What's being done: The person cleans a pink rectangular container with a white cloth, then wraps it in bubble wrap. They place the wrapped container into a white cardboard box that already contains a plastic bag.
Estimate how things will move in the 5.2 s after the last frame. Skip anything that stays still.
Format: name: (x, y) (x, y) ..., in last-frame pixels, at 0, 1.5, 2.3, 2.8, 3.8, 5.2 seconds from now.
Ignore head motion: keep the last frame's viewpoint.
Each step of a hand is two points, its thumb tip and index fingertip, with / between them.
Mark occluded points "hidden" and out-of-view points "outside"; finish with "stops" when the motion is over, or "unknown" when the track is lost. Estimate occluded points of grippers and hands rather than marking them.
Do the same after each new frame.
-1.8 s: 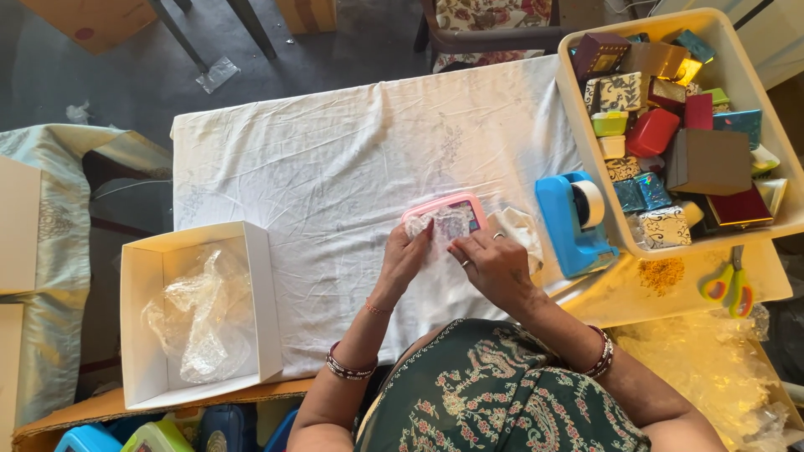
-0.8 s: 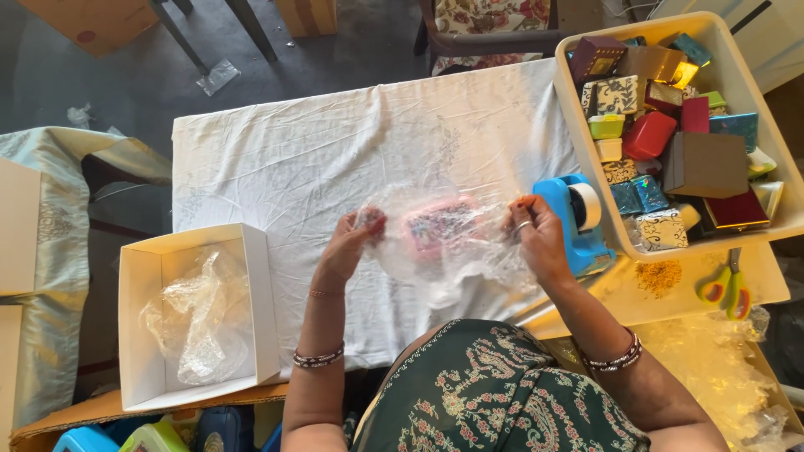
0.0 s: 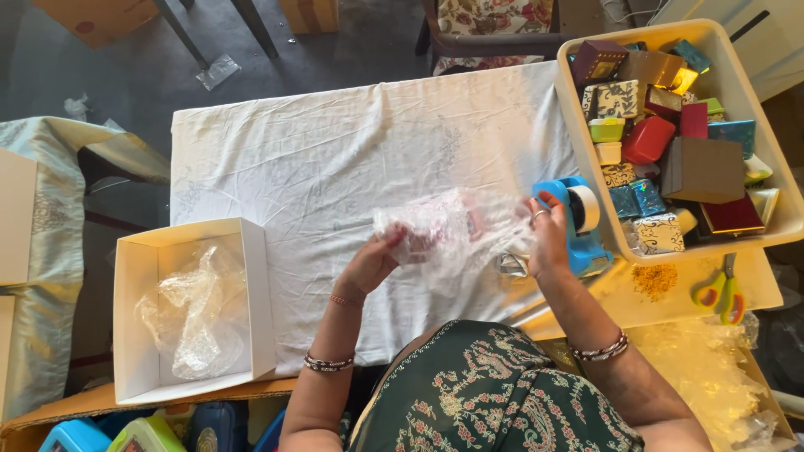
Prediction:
pink rectangular container: (445, 223) (445, 223) (445, 223) (445, 223) (436, 231) (496, 172)
clear bubble wrap sheet: (452, 235) (452, 250) (447, 246) (426, 244) (371, 243) (426, 251)
left hand: (400, 234)/(417, 230) (417, 232)/(417, 212) (361, 192)/(367, 203) (343, 191)/(343, 199) (426, 277)/(402, 236) (401, 265)/(395, 236)
right hand: (535, 201)/(534, 195) (493, 229)/(487, 228) (537, 213)/(532, 216) (509, 206)/(508, 203) (455, 236)/(478, 216) (469, 274)/(468, 248)

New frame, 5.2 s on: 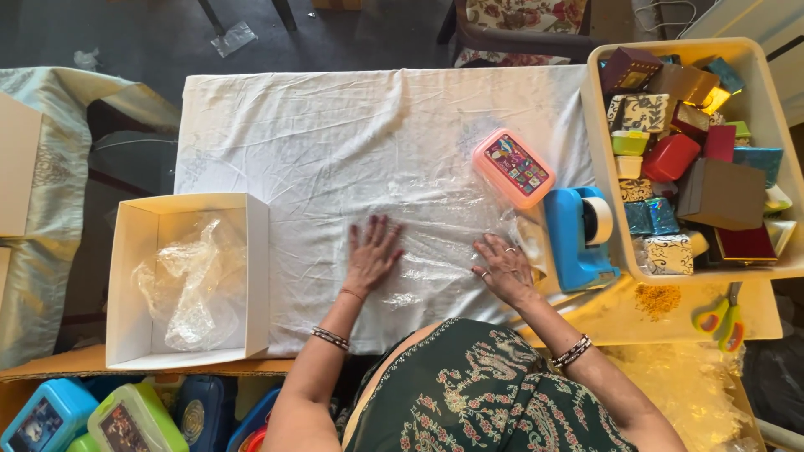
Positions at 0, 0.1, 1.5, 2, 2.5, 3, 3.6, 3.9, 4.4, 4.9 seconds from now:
pink rectangular container: (514, 168) (514, 168) (499, 177) (500, 161) (436, 220) (432, 230) (432, 230) (432, 230) (450, 223) (455, 238)
clear bubble wrap sheet: (433, 241) (433, 241) (428, 241) (428, 241) (428, 241) (428, 241) (438, 240) (443, 239) (450, 227) (449, 236)
left hand: (406, 252)/(403, 222) (398, 241)/(390, 212) (451, 273)/(448, 239) (450, 274)/(445, 239) (407, 229)/(400, 212) (386, 236)/(370, 218) (368, 241)/(359, 239) (388, 223)/(381, 222) (438, 211)/(434, 210) (451, 221)/(451, 221)
right hand: (474, 269)/(476, 242) (473, 270)/(473, 245) (504, 202)/(539, 162) (497, 193)/(519, 164) (420, 268)/(415, 233) (464, 242)/(466, 227) (507, 228)/(517, 227) (507, 223)/(512, 225) (457, 229)/(455, 230) (462, 234)/(456, 227)

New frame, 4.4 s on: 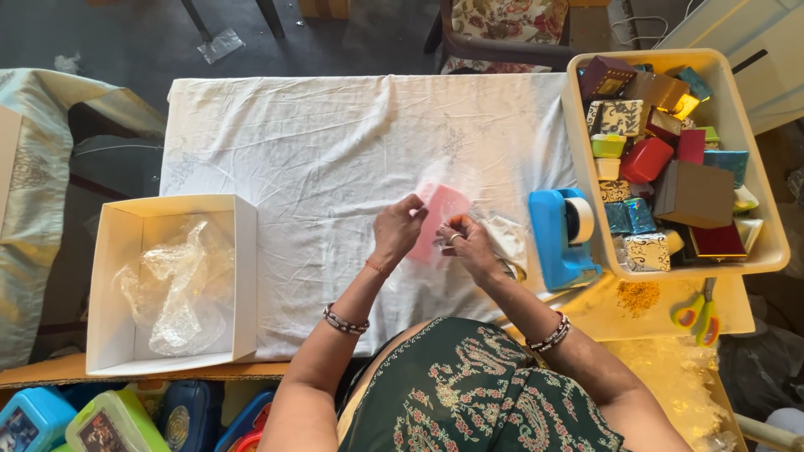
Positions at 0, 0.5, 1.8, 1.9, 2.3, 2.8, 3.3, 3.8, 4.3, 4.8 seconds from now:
pink rectangular container: (437, 221) (442, 236) stops
left hand: (425, 209)/(422, 208) (439, 220)/(438, 219) (437, 244)/(443, 239) (435, 247)/(440, 242) (428, 243)/(435, 225) (420, 253)/(421, 227) (426, 233)/(430, 221) (442, 248)/(434, 213) stops
right hand: (444, 226)/(443, 228) (449, 232)/(443, 226) (465, 238)/(457, 232) (462, 233)/(455, 228) (451, 227)/(449, 219) (439, 223)/(450, 220) (438, 224)/(451, 219) (446, 218)/(464, 210) (446, 219)/(465, 210) (492, 201)/(499, 193)

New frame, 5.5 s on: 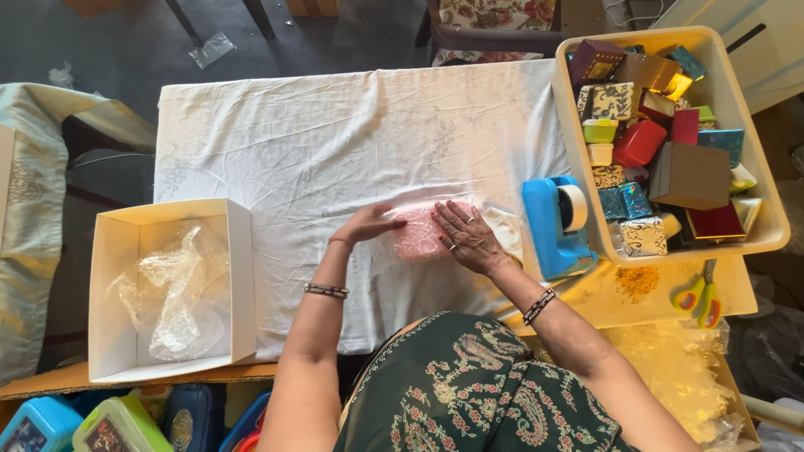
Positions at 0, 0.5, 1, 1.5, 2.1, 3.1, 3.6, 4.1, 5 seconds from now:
pink rectangular container: (432, 231) (433, 231) (441, 226) (444, 224) (440, 233) (431, 205) stops
clear bubble wrap sheet: (430, 231) (429, 231) (434, 227) (437, 226) (438, 234) (431, 216) (429, 217) (427, 208) (425, 202)
left hand: (405, 226)/(397, 215) (411, 206)/(405, 178) (450, 241)/(438, 201) (442, 224)/(437, 198) (436, 227)/(419, 211) (416, 230)/(380, 215) (396, 249)/(390, 219) (410, 253)/(437, 242) (430, 241)/(422, 237)
right hand: (440, 238)/(432, 212) (440, 237)/(432, 211) (455, 234)/(454, 202) (467, 223)/(478, 220) (472, 225)/(473, 233) (468, 231)/(465, 239) (476, 237)/(472, 239) (473, 245)/(448, 235) (447, 228)/(452, 224)

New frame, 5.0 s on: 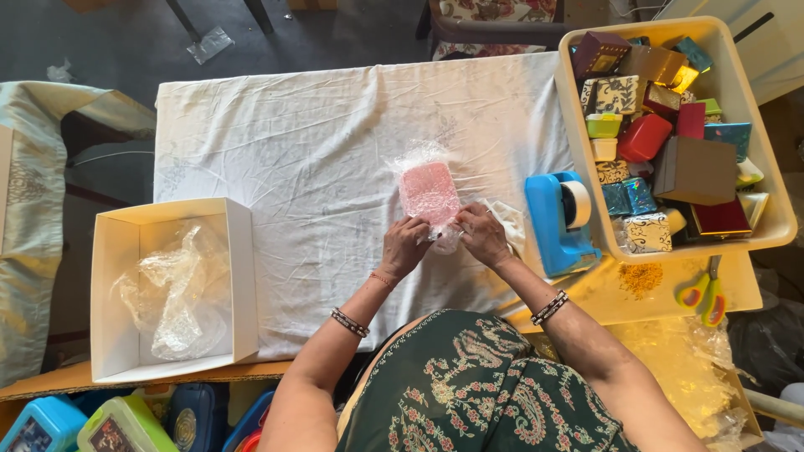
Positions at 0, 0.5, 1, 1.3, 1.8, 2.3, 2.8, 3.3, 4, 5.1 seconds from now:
pink rectangular container: (430, 198) (430, 198) (430, 198) (430, 198) (429, 198) (432, 201) (432, 201) (431, 200) (441, 211) (439, 209)
left hand: (434, 239)/(426, 235) (428, 273)/(442, 251) (430, 263)/(435, 258) (433, 249)/(436, 247) (439, 229)/(434, 224) (435, 226)/(417, 209) (438, 223)/(423, 220) (437, 224)/(428, 211) (439, 233)/(408, 205) (442, 238)/(408, 205)
right hand: (452, 226)/(457, 222) (464, 257)/(459, 244) (453, 257)/(450, 247) (453, 240)/(450, 236) (446, 222)/(450, 219) (443, 221)/(450, 214) (442, 222)/(461, 215) (446, 222)/(456, 214) (446, 236)/(461, 232) (442, 230)/(447, 227)

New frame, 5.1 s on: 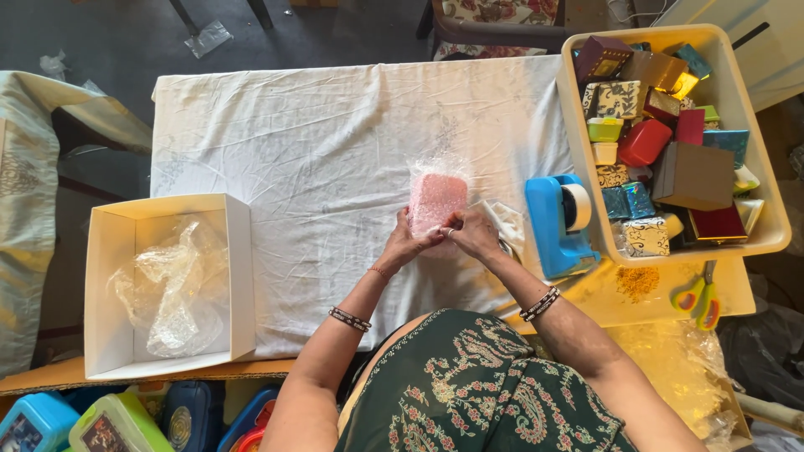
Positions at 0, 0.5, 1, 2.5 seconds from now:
right hand: (442, 230)/(447, 227) (450, 223)/(448, 216) (447, 222)/(449, 218) (438, 251)/(431, 225)

